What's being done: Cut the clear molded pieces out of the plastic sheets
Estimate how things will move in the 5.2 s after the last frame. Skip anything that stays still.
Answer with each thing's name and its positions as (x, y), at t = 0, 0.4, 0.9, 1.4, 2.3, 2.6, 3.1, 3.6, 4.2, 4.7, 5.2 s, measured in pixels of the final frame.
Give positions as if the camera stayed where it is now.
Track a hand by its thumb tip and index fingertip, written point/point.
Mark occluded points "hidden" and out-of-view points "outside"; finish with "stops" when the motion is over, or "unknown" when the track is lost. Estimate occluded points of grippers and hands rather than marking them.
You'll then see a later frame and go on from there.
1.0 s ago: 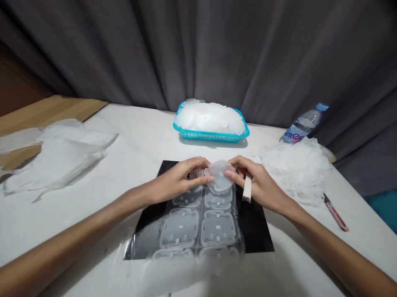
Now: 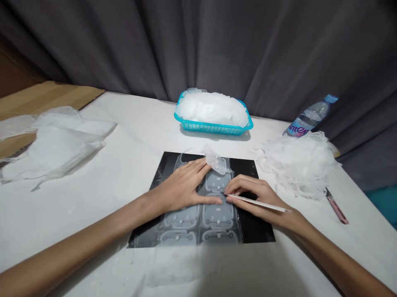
white craft knife: (256, 203) (252, 197) (250, 200) (248, 211) (245, 210) (254, 216) (260, 154) (256, 170) (233, 179) (224, 188) (230, 174)
clear molded plastic sheet: (200, 213) (199, 209) (200, 210) (200, 210) (200, 210) (199, 210) (193, 209) (196, 209) (197, 208) (197, 209) (207, 207)
clear molded plastic piece: (218, 182) (218, 182) (218, 182) (218, 182) (215, 177) (214, 175) (219, 153) (206, 159) (202, 159) (200, 165) (190, 173)
left hand: (222, 205)/(216, 169) (219, 198)/(217, 183) (219, 198)/(219, 174) (220, 198)/(220, 174) (221, 201)/(220, 174) (222, 201)/(218, 159) (220, 190)/(209, 146) (212, 160)/(207, 160) (214, 163)/(208, 158) (210, 172)/(205, 168) (201, 180)/(201, 179)
right hand: (230, 201)/(226, 201) (228, 194)/(225, 195) (226, 196)/(221, 195) (226, 198)/(218, 196) (223, 194)/(213, 185) (223, 189)/(214, 182) (234, 149)/(228, 151) (239, 147)/(233, 164) (213, 171)/(215, 167) (217, 169)/(215, 170) (231, 164)/(225, 159)

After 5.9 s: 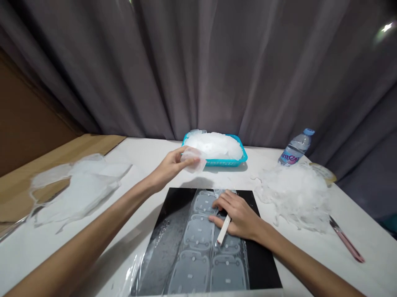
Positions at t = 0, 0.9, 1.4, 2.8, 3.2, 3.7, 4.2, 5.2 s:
white craft knife: (224, 229) (242, 223) (240, 228) (245, 225) (247, 223) (238, 218) (248, 210) (228, 228)
clear molded plastic piece: (194, 159) (222, 198) (226, 198) (224, 208) (224, 209) (209, 133) hidden hidden
left hand: (203, 160)/(201, 159) (222, 197)/(222, 196) (220, 201)/(221, 200) (227, 200)/(225, 195) (226, 198)/(223, 196) (206, 126)/(203, 124) (206, 233)/(212, 210) (203, 226)/(206, 207)
right hand: (211, 217)/(214, 212) (233, 197)/(229, 191) (235, 198)/(231, 197) (237, 194)/(235, 205) (237, 193)/(238, 207) (232, 192)/(229, 197) (230, 195)/(224, 204) (209, 226)/(205, 225)

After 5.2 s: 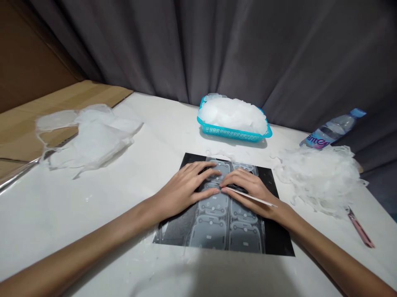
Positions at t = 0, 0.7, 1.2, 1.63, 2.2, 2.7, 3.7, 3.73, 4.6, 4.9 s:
white craft knife: (248, 196) (247, 203) (275, 155) (282, 169) (232, 203) (239, 186) (247, 218) (247, 219) (255, 218) (248, 217)
clear molded plastic piece: (217, 173) (219, 173) (246, 151) (223, 167) (207, 167) (206, 183) (210, 189) (211, 189) (218, 187) (219, 188)
left hand: (218, 191)/(221, 175) (218, 193)/(221, 175) (218, 190)/(219, 158) (223, 175)/(221, 166) (222, 175)/(216, 165) (224, 191)/(207, 185) (217, 187)/(214, 191) (217, 188)/(215, 191) (225, 199)/(230, 178) (218, 194)/(226, 189)
right hand: (227, 192)/(222, 190) (224, 192)/(219, 191) (260, 144)/(254, 145) (244, 164)/(234, 157) (220, 185)/(219, 182) (233, 172)/(233, 178) (229, 191)/(228, 193) (229, 191)/(228, 193) (236, 187)/(235, 187) (230, 191)/(228, 184)

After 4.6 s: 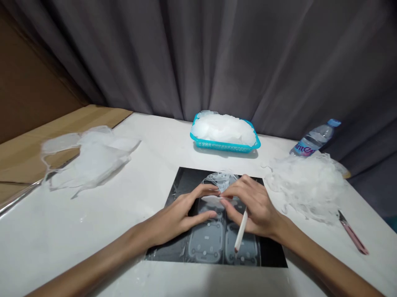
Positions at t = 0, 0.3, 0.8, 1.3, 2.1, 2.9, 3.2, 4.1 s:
white craft knife: (241, 229) (236, 228) (240, 221) (237, 228) (235, 225) (233, 238) (230, 239) (233, 232)
clear molded plastic piece: (212, 200) (214, 201) (213, 196) (211, 200) (213, 200) (212, 205) (210, 208) (211, 203)
left hand: (216, 212)/(221, 190) (210, 207)/(218, 201) (206, 197)/(209, 194) (207, 203)/(216, 200) (207, 201)/(214, 201) (208, 207)/(217, 204) (209, 213)/(214, 204) (204, 204)/(212, 200)
right hand: (224, 200)/(223, 200) (219, 204)/(217, 197) (224, 200)/(224, 201) (223, 203)/(220, 201) (224, 204)/(221, 201) (218, 211)/(215, 202) (218, 211)/(215, 205) (223, 203)/(218, 200)

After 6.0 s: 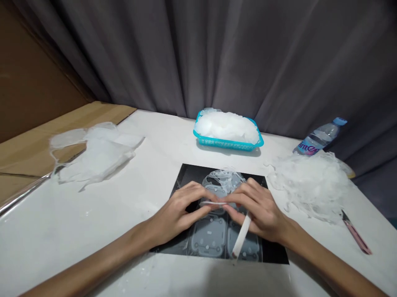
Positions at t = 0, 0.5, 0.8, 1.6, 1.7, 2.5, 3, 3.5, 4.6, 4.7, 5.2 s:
white craft knife: (241, 236) (243, 224) (242, 233) (273, 146) (274, 127) (277, 199) (277, 222) (274, 229) (304, 175) (304, 182) (314, 205)
clear molded plastic sheet: (226, 219) (226, 219) (226, 219) (226, 219) (226, 219) (221, 213) (226, 209) (227, 208) (230, 209) (228, 210) (226, 211)
clear molded plastic piece: (214, 203) (214, 197) (215, 198) (256, 133) (265, 115) hidden hidden hidden hidden hidden hidden
clear molded plastic piece: hidden hidden hidden (243, 201) (243, 201) (243, 201) (243, 201) (243, 201) (270, 166) (268, 169) (244, 186)
left hand: (212, 206)/(219, 204) (210, 200)/(216, 198) (209, 201)/(216, 199) (215, 214)/(221, 188) (213, 213)/(218, 188) (211, 207)/(210, 184) (230, 235)/(241, 217) (231, 234)/(242, 219) (228, 232)/(241, 217) (227, 232)/(240, 219) (247, 186)/(245, 182)
right hand: (227, 204)/(222, 200) (230, 198)/(225, 195) (228, 202)/(225, 198) (267, 130)/(267, 133) (271, 116)/(271, 119) (258, 186)/(245, 193) (250, 218)/(248, 217) (249, 220)/(243, 218) (281, 164)/(275, 163) (282, 164)/(275, 164) (287, 180)/(265, 185)

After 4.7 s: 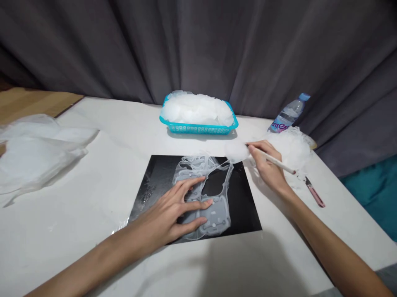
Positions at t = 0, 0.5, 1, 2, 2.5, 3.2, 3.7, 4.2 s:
white craft knife: (272, 159) (277, 179) (231, 197) (230, 179) (240, 203) (237, 207) (238, 202) (236, 209)
clear molded plastic piece: (236, 151) (211, 172) (206, 176) (205, 188) (201, 187) (216, 185) (221, 185) (222, 184)
left hand: (202, 219)/(215, 204) (219, 172)/(218, 168) (212, 169)/(201, 166) (212, 192)/(206, 188) (214, 183)/(209, 184) (214, 181)/(212, 182) (215, 184)/(210, 185) (219, 190)/(222, 185)
right hand: (253, 145)/(246, 146) (253, 159)/(235, 168) (220, 183)/(225, 158) (230, 166)/(227, 158) (223, 185)/(221, 176) (222, 185)/(224, 182) (223, 183)/(223, 182) (224, 185)/(223, 185)

